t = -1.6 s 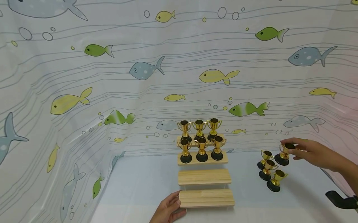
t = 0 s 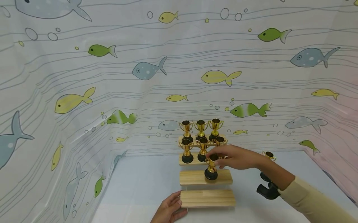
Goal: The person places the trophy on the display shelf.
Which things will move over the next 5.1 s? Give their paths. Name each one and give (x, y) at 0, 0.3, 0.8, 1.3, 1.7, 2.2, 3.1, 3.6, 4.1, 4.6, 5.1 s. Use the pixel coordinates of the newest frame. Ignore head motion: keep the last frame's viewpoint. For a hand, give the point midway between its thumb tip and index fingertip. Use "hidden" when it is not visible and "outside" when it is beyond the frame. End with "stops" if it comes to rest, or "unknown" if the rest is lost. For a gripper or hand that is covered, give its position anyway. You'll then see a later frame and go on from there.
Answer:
small gold trophy with black base: (211, 168) (205, 166) (195, 168) (190, 170) stops
right hand: (207, 160) (200, 159) (188, 162) (182, 164) (180, 165) (180, 166) (196, 164) (218, 166) (244, 165) (274, 164) (283, 169)

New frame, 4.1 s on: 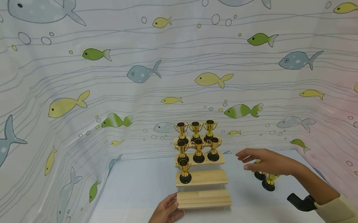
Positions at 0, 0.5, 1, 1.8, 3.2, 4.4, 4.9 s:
small gold trophy with black base: (271, 181) (271, 181) (271, 181) (271, 180) (268, 178) (239, 166) (221, 166)
right hand: (237, 163) (266, 163) (275, 167) (269, 174) (265, 173) (234, 160) (216, 159)

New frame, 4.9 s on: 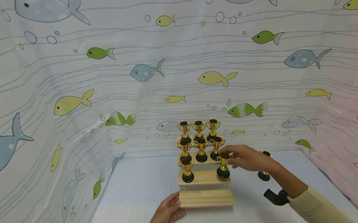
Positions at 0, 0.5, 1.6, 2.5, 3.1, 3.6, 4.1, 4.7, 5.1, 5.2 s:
small gold trophy with black base: (224, 166) (210, 168) (203, 169) stops
right hand: (219, 159) (204, 161) (197, 164) (210, 160) (258, 151) (268, 155) (263, 163) stops

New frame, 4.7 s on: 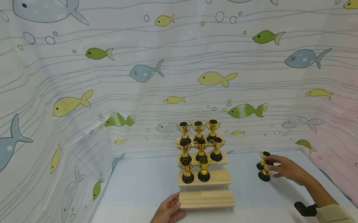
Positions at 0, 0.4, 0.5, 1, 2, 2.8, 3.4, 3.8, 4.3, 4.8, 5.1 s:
small gold trophy with black base: (266, 171) (266, 171) (266, 171) (260, 167) (229, 165) (220, 168) stops
right hand: (263, 165) (262, 165) (262, 165) (257, 160) (227, 157) (217, 161) (216, 162) (215, 163) (215, 164) (216, 163) (222, 161)

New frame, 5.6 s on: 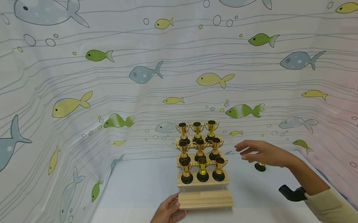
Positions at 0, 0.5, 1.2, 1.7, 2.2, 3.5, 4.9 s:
right hand: (237, 153) (248, 154) (259, 152) (262, 152) (263, 152) (256, 154) (257, 156)

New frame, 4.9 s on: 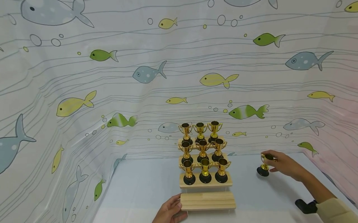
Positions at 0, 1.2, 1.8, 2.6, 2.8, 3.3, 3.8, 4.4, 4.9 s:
small gold trophy with black base: (265, 165) (256, 173) (246, 178) (223, 188) (217, 189) (209, 192) (208, 193) stops
right hand: (260, 158) (251, 166) (240, 171) (216, 183) (210, 185) (202, 188) (201, 188) stops

